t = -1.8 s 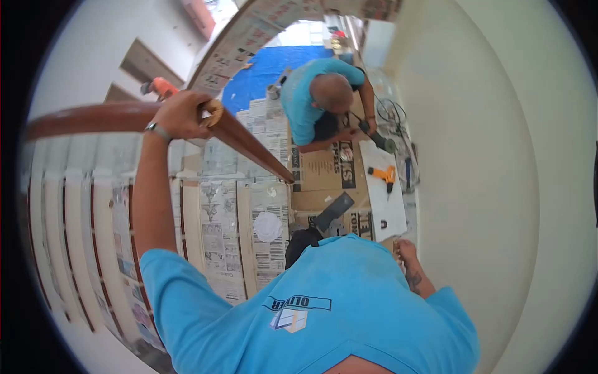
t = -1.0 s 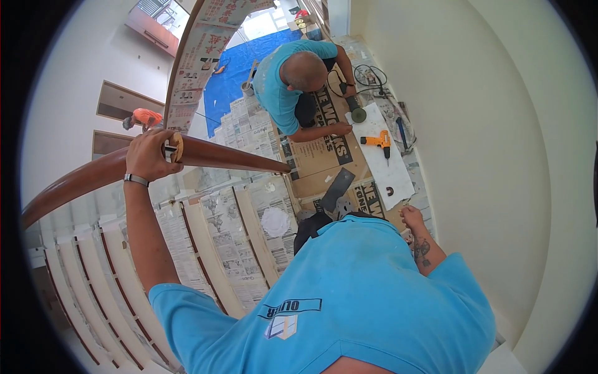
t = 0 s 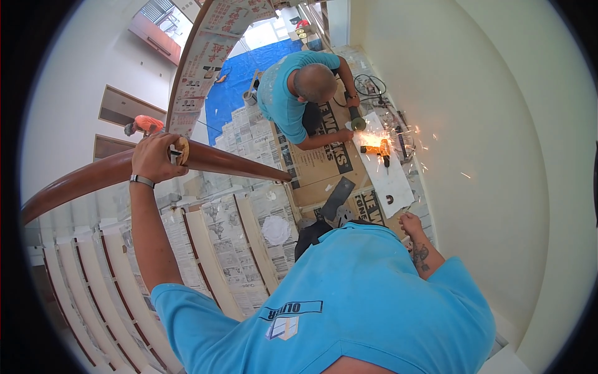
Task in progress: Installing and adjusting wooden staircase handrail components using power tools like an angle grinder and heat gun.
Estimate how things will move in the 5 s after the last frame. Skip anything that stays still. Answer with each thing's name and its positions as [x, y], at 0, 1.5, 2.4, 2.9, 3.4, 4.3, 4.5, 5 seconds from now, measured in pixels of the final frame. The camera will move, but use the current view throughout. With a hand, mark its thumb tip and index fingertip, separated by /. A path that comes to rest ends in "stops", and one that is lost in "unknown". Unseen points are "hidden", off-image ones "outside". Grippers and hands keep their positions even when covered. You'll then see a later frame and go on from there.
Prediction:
short wooden handrail piece: [235, 165] [242, 164] [241, 163] [241, 164] [231, 166] [231, 179] [232, 181] [246, 173]
left hand: [179, 171]/[176, 142] [182, 169]/[179, 140] [184, 167]/[182, 138] [189, 168]/[184, 138] [189, 165]/[185, 142] [198, 161]/[195, 143] [198, 158]/[195, 141] [211, 147]/[200, 129]
right hand: [401, 216]/[399, 216] [400, 217]/[399, 219] [399, 216]/[398, 218] [400, 215]/[398, 216] [404, 212]/[402, 215] [320, 147]/[310, 143] [262, 147]/[259, 120] [221, 154]/[218, 121]

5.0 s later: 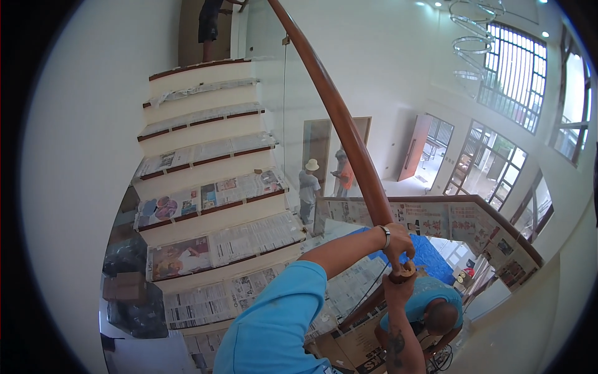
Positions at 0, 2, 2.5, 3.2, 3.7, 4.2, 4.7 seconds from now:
short wooden handrail piece: [374, 300] [381, 358] [386, 359] [381, 360] [386, 362] stops
left hand: [397, 272]/[404, 258] [421, 244]/[406, 242] [420, 242]/[406, 240] [418, 241]/[405, 240] [414, 239]/[404, 240] stops
right hand: [386, 278]/[409, 268] [389, 367]/[419, 361] [389, 370]/[419, 366] outside/[420, 370] stops

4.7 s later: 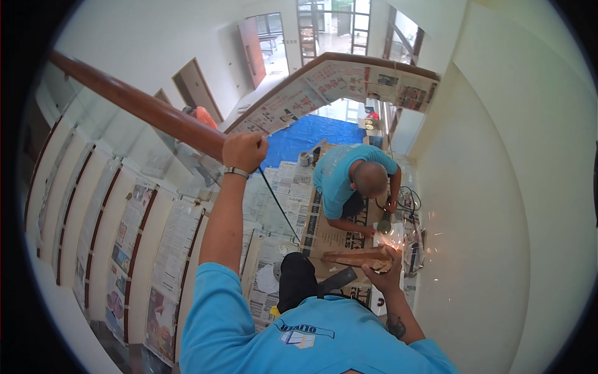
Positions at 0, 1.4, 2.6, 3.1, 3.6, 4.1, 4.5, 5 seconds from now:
short wooden handrail piece: [355, 258] [358, 238] [362, 244] [362, 242] [371, 230] [338, 255] [314, 270] [349, 262]
left hand: [264, 138]/[259, 145] [277, 135]/[278, 135] [281, 136]/[283, 135] [282, 135]/[282, 136] [284, 133]/[285, 130] [291, 127]/[291, 121] [293, 126]/[292, 120] [270, 137]/[266, 139]
right hand: [363, 267]/[387, 248] [362, 236]/[381, 215] [367, 244]/[384, 225] [367, 242]/[382, 223] [371, 234]/[388, 214] [365, 236]/[374, 214] [359, 240]/[361, 220] [374, 272]/[389, 249]

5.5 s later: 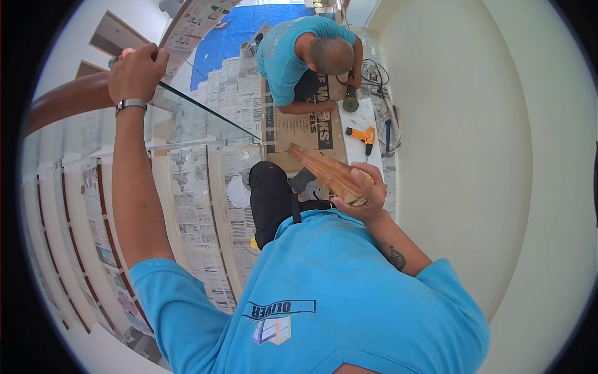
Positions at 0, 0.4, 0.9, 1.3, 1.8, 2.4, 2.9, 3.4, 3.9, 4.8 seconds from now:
short wooden handrail piece: [327, 172] [328, 168] [326, 166] [326, 165] [323, 166] [313, 142] [300, 143] [289, 166] [267, 188] [212, 173]
left hand: [162, 49]/[153, 57] [157, 53]/[149, 62] [160, 53]/[152, 61] [163, 51]/[153, 62] [165, 50]/[157, 57] [268, 248]/[273, 250] [290, 260]/[293, 262] [272, 264]/[276, 264] [255, 275]/[259, 273] [321, 305]/[326, 304]
right hand: [333, 197]/[352, 170] [337, 191]/[360, 166] [334, 188]/[358, 163] [333, 186]/[357, 162] [330, 189]/[350, 162] [334, 130]/[347, 104] [309, 124]/[320, 97] [296, 178]/[299, 148] [236, 185]/[220, 159] [150, 185]/[143, 171]

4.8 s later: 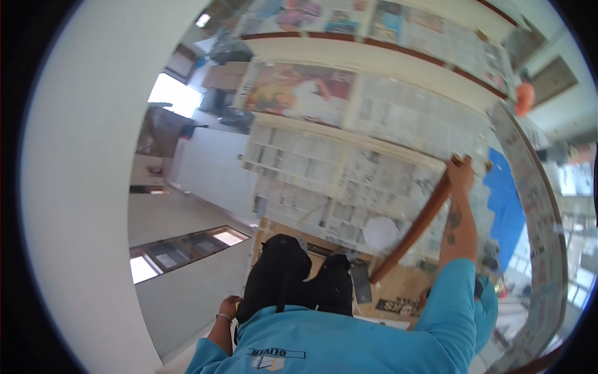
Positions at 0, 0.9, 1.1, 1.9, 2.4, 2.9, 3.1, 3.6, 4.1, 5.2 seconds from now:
yellow pencil: hidden hidden hidden hidden [328, 340] [381, 345] [399, 333] [401, 332] hidden hidden
left hand: [242, 300]/[240, 299] [289, 15]/[283, 17] [289, 18]/[285, 20] [338, 235]/[336, 234] [351, 336]/[352, 329] [339, 334]/[347, 324] [305, 313]/[310, 303] [284, 294]/[288, 283] [330, 288]/[330, 279] [364, 284]/[361, 277]
right hand: [449, 162]/[466, 156] [341, 333]/[348, 335] [318, 357]/[320, 358] [337, 280]/[342, 275] [355, 331]/[352, 327] [402, 343]/[399, 343] [414, 337]/[413, 336] [422, 334]/[422, 332] [323, 338]/[321, 337] [307, 358]/[305, 353]

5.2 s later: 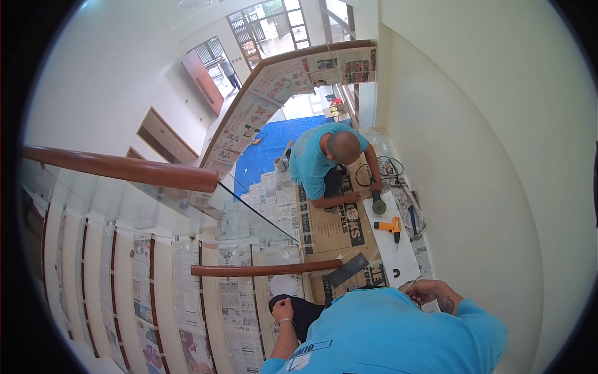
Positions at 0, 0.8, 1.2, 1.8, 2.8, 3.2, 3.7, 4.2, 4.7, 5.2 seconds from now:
left hand: [287, 299]/[287, 302] [287, 301]/[287, 303] [289, 301]/[290, 303] [305, 291]/[300, 291] [305, 296]/[299, 294] [306, 295]/[299, 293] [306, 300]/[299, 299] [309, 313]/[302, 313] [309, 320]/[304, 323] [307, 317]/[302, 322]
right hand: [404, 294]/[401, 299] [385, 291]/[389, 287] [396, 280]/[399, 269] [414, 302]/[414, 291] [399, 296]/[399, 297] [395, 290]/[395, 285] [404, 370]/outside [361, 353]/[354, 360] [345, 341]/[332, 353] [352, 333]/[338, 352]

